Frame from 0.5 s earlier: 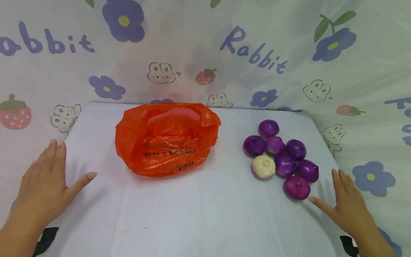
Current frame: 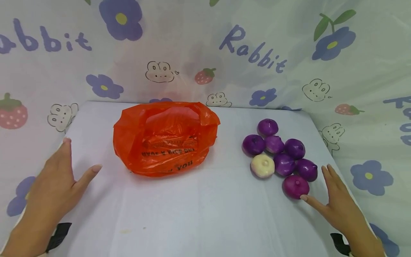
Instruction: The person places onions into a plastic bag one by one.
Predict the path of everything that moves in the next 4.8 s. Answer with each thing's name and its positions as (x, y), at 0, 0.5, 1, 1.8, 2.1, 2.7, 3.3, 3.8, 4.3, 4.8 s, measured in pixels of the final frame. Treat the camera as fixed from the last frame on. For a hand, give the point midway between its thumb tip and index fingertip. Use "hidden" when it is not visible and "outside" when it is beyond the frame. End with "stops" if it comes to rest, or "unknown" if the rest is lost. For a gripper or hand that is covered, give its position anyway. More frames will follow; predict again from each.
magenta onion: (295, 186) (295, 186) (295, 186) (295, 186) (295, 186) (294, 186) (293, 186) (288, 183) (279, 179) (266, 175)
left hand: (73, 155) (84, 149) (95, 143) (105, 137) (106, 136) (105, 136) stops
right hand: (308, 182) (298, 182) (290, 184) (285, 186) (286, 186) (286, 187) (285, 186) (280, 184) (271, 181) (257, 178)

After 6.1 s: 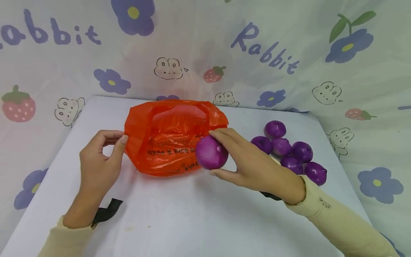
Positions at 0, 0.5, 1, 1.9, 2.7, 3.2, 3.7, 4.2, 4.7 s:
magenta onion: (212, 152) (188, 136) (172, 129) (160, 127) (163, 120) stops
right hand: (202, 154) (180, 138) (163, 132) (153, 129) (155, 121) (155, 121) (156, 123) (159, 133) (152, 133)

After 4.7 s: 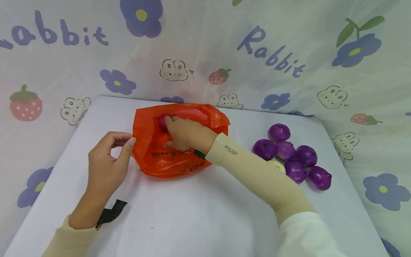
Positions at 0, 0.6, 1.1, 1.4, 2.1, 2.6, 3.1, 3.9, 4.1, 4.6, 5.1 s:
white onion: (277, 167) (277, 167) (277, 167) (277, 167) (277, 167) (277, 167) (272, 170) (272, 170) (272, 169) (269, 168) (264, 168)
right hand: (157, 134) (157, 145) (174, 154) (189, 168) (228, 179) (259, 169) (267, 171) (267, 172) (266, 171) (263, 171) (257, 172)

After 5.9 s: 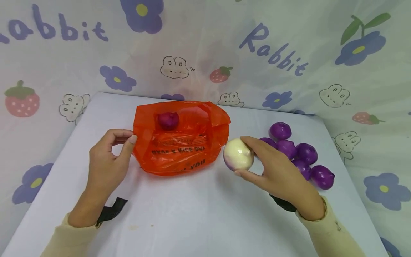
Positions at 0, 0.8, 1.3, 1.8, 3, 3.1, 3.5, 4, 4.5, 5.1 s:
white onion: (238, 155) (201, 139) (185, 129) (179, 128) (185, 122) (186, 121) (184, 119) stops
right hand: (231, 157) (194, 143) (178, 130) (172, 131) (181, 124) (182, 123) (180, 120) (177, 121) (179, 124) (180, 125)

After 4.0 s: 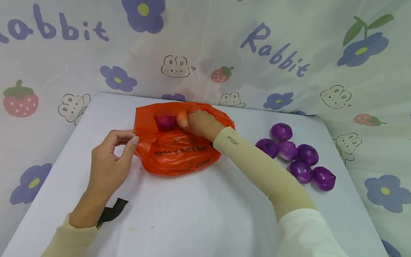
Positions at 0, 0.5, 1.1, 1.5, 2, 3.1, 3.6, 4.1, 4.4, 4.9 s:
left hand: (127, 137) (127, 137) (125, 136) (123, 135) (119, 134) stops
right hand: (178, 121) (180, 125) (180, 126) (181, 128) (189, 121) (240, 133) (257, 146) (259, 149) stops

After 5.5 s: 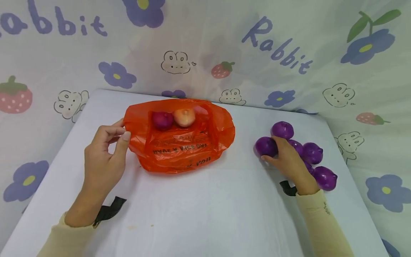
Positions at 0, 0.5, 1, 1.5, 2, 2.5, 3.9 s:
dark purple onion: (266, 147) (266, 147) (267, 144) (264, 145) (256, 147) (235, 139) (189, 131)
right hand: (262, 148) (263, 148) (263, 144) (259, 148) (250, 148) (228, 144) (184, 136)

